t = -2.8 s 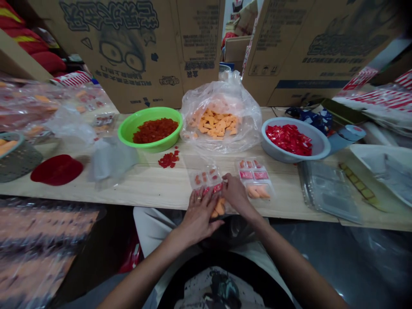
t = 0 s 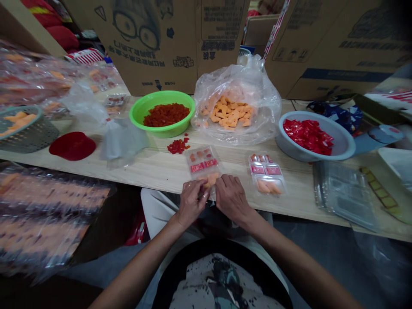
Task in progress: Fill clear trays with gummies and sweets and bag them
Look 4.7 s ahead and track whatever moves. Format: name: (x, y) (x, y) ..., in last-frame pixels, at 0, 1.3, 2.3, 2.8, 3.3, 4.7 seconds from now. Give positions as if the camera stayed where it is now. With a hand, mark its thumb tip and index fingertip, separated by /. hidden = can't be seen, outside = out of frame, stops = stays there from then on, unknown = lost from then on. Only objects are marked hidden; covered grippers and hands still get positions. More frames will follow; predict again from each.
clear tray of gummies and sweets: (205, 169) (208, 169) (220, 157) (216, 157) (227, 164) (280, 176)
small clear plastic bag: (205, 169) (208, 169) (220, 157) (214, 157) (217, 161) (206, 160)
left hand: (207, 190)/(208, 184) (215, 184)/(217, 181) (210, 140)/(205, 145) (202, 140)/(199, 143) unknown
right hand: (219, 188)/(217, 189) (226, 202)/(222, 189) (234, 163)/(236, 164) (235, 167)/(236, 165) (249, 171)/(249, 170) (300, 186)/(303, 177)

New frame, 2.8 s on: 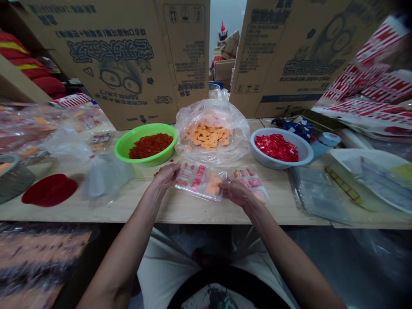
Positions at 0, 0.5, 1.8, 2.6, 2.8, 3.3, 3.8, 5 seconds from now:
clear tray of gummies and sweets: (201, 180) (212, 185) (262, 188) (228, 190) (222, 193) (239, 186) (240, 199) (224, 243)
small clear plastic bag: (200, 180) (202, 184) (193, 184) (211, 202) (203, 199) (212, 185) (202, 194) (200, 193)
right hand: (219, 187)/(220, 185) (232, 189)/(232, 188) (280, 194)/(281, 185) (247, 197)/(252, 187) (240, 200)/(241, 193) (243, 184)/(241, 177) (249, 197)/(243, 189) (229, 226)/(225, 227)

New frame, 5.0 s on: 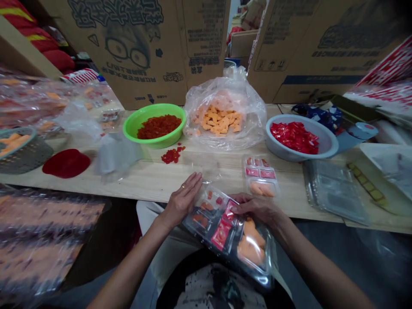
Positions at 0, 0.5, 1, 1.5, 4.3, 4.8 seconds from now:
clear tray of gummies and sweets: (227, 227) (224, 208) (212, 196) (203, 186) (225, 134) (225, 134)
small clear plastic bag: (206, 178) (212, 181) (207, 180) (201, 177) (225, 134) (225, 134)
small clear plastic bag: hidden hidden hidden hidden (117, 159) (139, 171)
left hand: (194, 196)/(204, 183) (194, 197)/(211, 185) (190, 195)/(202, 174) (209, 214)/(208, 193) (118, 167)/(116, 168) (134, 173)/(137, 175)
right hand: (234, 212)/(229, 213) (230, 196)/(228, 195) (218, 186)/(218, 173) (213, 184)/(209, 176) unknown

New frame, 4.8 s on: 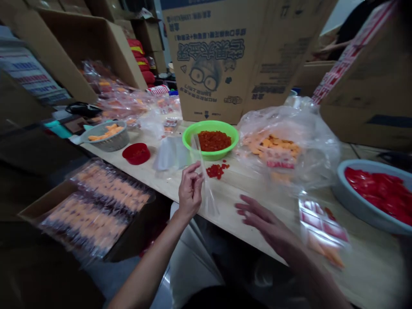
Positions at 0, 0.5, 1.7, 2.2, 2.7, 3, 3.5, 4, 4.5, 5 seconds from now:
clear tray of gummies and sweets: (323, 232) (323, 232) (323, 232) (323, 225) (300, 220) (332, 234) (324, 260) (282, 302) (276, 287) (280, 272)
small clear plastic bag: (203, 179) (242, 200) (270, 198) (277, 217) (266, 207) (261, 202) (257, 206) (257, 210) (257, 211) (265, 222)
left hand: (199, 180)/(200, 182) (219, 187)/(206, 175) (258, 205)/(263, 200) (261, 210)/(272, 195) (275, 212)/(276, 202) (259, 215)/(256, 202) (251, 243)/(257, 238) (249, 213)/(248, 221) (253, 224)/(256, 226) (244, 222)/(264, 217)
right hand: (250, 213)/(244, 201) (260, 192)/(256, 186) (258, 215)/(243, 200) (336, 221)/(336, 219) (313, 214)/(317, 215) (340, 227)/(344, 225) (334, 242)/(325, 230) (298, 276)/(270, 245) (289, 262)/(265, 224) (289, 248)/(276, 239)

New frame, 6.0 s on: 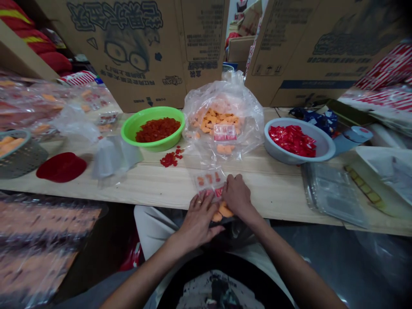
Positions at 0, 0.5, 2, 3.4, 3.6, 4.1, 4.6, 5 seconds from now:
clear tray of gummies and sweets: (216, 197) (206, 179) (202, 175) (209, 177) (207, 179) (202, 176) stops
small clear plastic bag: (211, 184) (205, 172) (202, 169) (208, 169) (206, 171) stops
left hand: (219, 228)/(222, 204) (203, 204)/(202, 192) (204, 197)/(191, 175) (213, 190)/(206, 182) (214, 203)/(204, 180) (206, 200)/(202, 179) (202, 200)/(202, 193) (199, 199)/(199, 204)
right hand: (228, 185)/(226, 181) (210, 203)/(199, 194) (201, 174)/(197, 165) (223, 187)/(224, 189) (222, 191)/(221, 193) (216, 202)/(206, 187) (211, 202)/(201, 195) (210, 200)/(203, 193)

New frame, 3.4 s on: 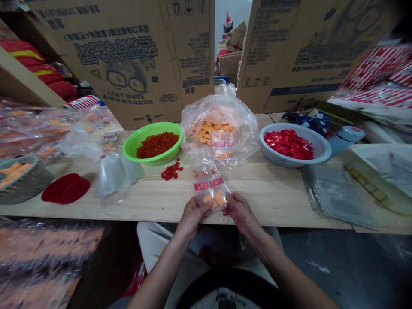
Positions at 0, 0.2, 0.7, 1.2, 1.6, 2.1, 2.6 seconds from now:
clear tray of gummies and sweets: (210, 188) (209, 190) (203, 188) (204, 187) (206, 186) (206, 185) (198, 190)
small clear plastic bag: (209, 180) (207, 182) (203, 181) (204, 181) (205, 182) (205, 182) (198, 187)
left hand: (214, 201)/(208, 194) (217, 215)/(206, 192) (209, 212)/(204, 191) (205, 213)/(204, 205) (202, 211)/(202, 217) (203, 207)/(201, 193) (192, 217)/(197, 209)
right hand: (225, 197)/(226, 199) (224, 201)/(224, 204) (220, 213)/(208, 198) (215, 214)/(204, 207) (214, 212)/(206, 205) (202, 197)/(199, 193) (200, 222)/(196, 215)

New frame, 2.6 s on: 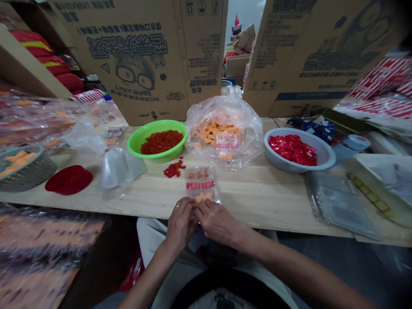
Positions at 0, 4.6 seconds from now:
left hand: (193, 214)/(199, 207) outside

